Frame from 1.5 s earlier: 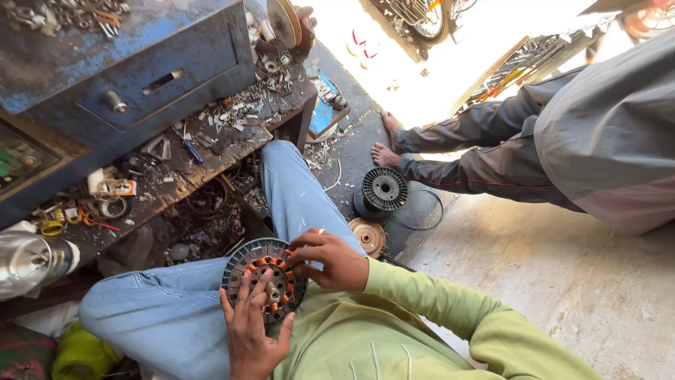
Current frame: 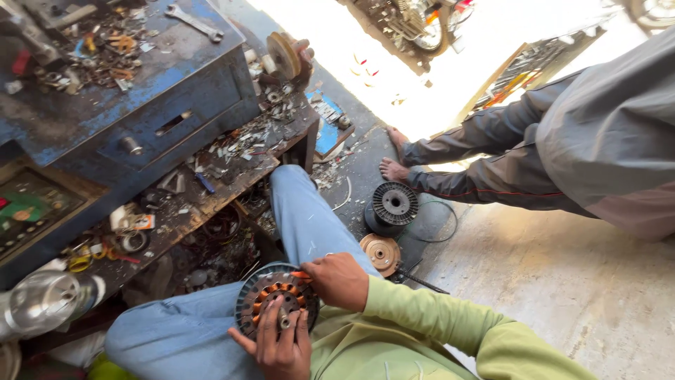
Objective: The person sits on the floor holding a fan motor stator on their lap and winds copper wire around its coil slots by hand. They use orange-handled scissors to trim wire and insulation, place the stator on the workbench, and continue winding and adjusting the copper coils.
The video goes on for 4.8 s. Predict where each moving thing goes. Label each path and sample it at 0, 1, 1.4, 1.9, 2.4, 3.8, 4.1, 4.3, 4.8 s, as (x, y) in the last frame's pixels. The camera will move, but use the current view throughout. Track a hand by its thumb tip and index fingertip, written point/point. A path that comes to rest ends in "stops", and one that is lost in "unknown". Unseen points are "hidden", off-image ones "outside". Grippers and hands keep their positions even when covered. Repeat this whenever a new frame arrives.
fan motor stator with copper coils: (278, 307) (274, 326) (277, 323) (285, 316) (288, 317) (287, 309) (282, 310) (279, 308) (280, 314)
blue-handled screwdriver: (202, 180) (201, 184) (321, 292) (294, 359) (299, 367) (226, 180) hidden hidden hidden
orange-handled scissors: (301, 275) (318, 273) stops
left hand: (303, 313)/(299, 314) (273, 344)/(265, 336) (275, 336)/(249, 331) (288, 325)/(281, 311) (289, 325)/(279, 317) (295, 319)/(289, 320) (301, 319)/(300, 324) (301, 316)/(302, 323) (298, 321)/(300, 327)
right hand: (313, 285)/(306, 273) (221, 176)/(217, 161) (362, 227)/(362, 238) (357, 286)/(354, 279) (362, 296)/(354, 289) (252, 167)/(253, 164) unknown

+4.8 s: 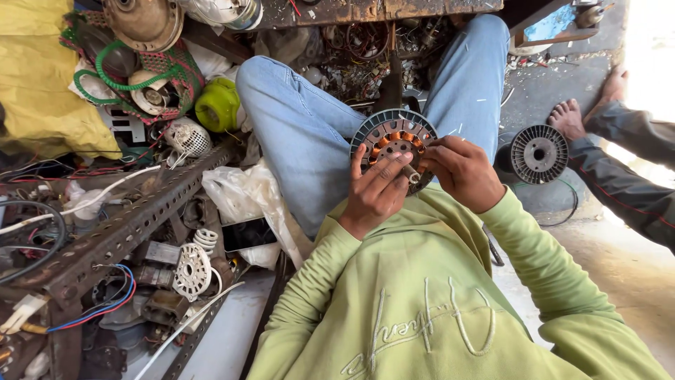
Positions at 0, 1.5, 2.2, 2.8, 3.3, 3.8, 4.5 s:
fan motor stator with copper coils: (395, 156) (406, 152) (405, 163) (399, 164) (400, 154) (411, 166) (404, 163)
left hand: (403, 175)/(401, 180) (405, 183)/(411, 175) (410, 182)/(408, 174) (381, 170)/(386, 163) (388, 161)/(391, 151) (406, 174)/(409, 162) (378, 154)/(378, 136)
right hand: (427, 165)/(423, 159) (439, 199)/(437, 175) (422, 185)/(423, 181) (446, 197)/(451, 188) (420, 197)/(424, 189) (419, 198)/(420, 190) (431, 155)/(430, 144)

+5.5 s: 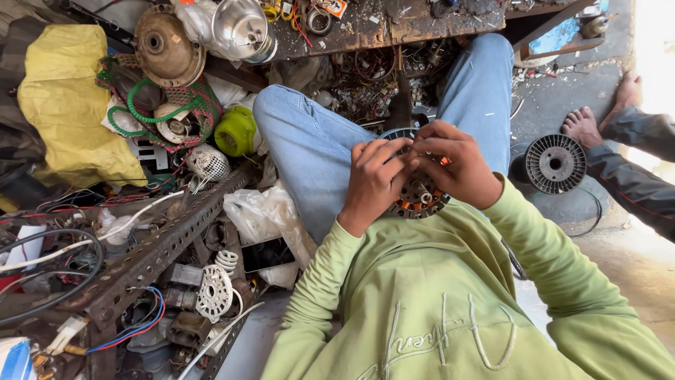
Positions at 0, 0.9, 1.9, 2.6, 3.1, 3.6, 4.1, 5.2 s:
fan motor stator with copper coils: (417, 184) (429, 183) (420, 181) (427, 185) (430, 186) (426, 184) (415, 187) (402, 188)
left hand: (415, 167)/(414, 150) (407, 151)/(402, 152) (419, 173)/(408, 160) (424, 161)/(419, 156) (423, 176)/(423, 167) (419, 168)/(421, 164) (399, 166)/(404, 148) (395, 181)/(393, 159)
right hand: (418, 164)/(414, 154) (441, 185)/(435, 176) (412, 159)/(406, 149) (442, 174)/(444, 167) (437, 161)/(430, 145) (445, 164)/(443, 156) (444, 173)/(420, 165) (432, 163)/(420, 158)

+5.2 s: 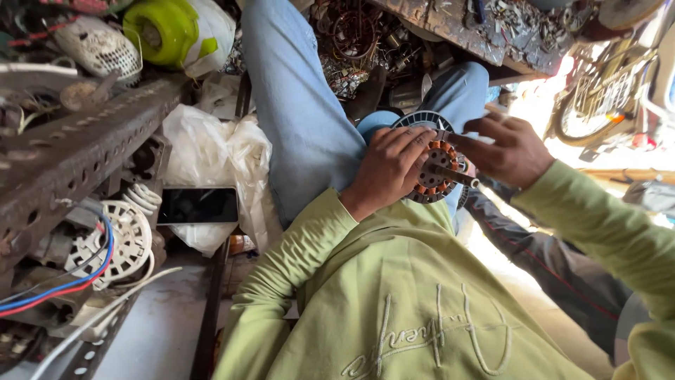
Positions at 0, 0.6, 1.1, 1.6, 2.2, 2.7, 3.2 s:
fan motor stator with copper coils: (430, 166) (442, 178) (443, 180) (456, 186) (463, 191) (456, 192) (412, 188)
left hand: (423, 156)/(433, 132) (425, 160)/(433, 138) (425, 161)/(434, 139) (434, 163)/(444, 144) (439, 169)/(449, 148) (446, 169)/(449, 149) (411, 175)/(416, 163)
right hand: (458, 149)/(450, 140) (445, 166)/(439, 159) (461, 154)/(446, 143) (458, 166)/(456, 157) (476, 175)/(458, 150) (438, 164)/(443, 160) outside

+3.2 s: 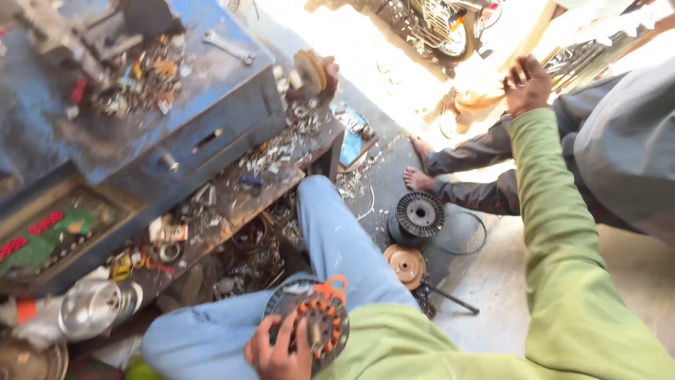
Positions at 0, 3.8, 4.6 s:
fan motor stator with copper coils: (311, 327) (307, 313) (306, 296)
left hand: (302, 320)/(292, 313) (292, 308)/(259, 304) (297, 293)/(292, 293)

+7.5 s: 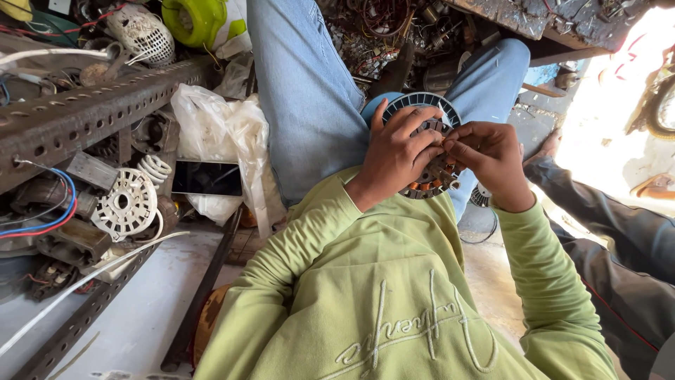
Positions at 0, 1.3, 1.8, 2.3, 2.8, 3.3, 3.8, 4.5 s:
fan motor stator with copper coils: (427, 160) (423, 161) (422, 161) (424, 160) (413, 161) (420, 166) (416, 176) (416, 192)
left hand: (438, 149)/(437, 141) (439, 140)/(435, 135) (436, 137)/(437, 136) (426, 150)/(420, 137) (424, 144)/(425, 133) (422, 151)/(425, 146) (422, 156)/(425, 151) (423, 167)/(425, 162)
right hand: (450, 143)/(448, 140) (452, 149)/(451, 144) (445, 142)/(447, 140) (453, 142)/(452, 135) (447, 145)/(428, 137) (450, 145)/(444, 140) (437, 160)/(436, 156) (445, 176)/(433, 158)

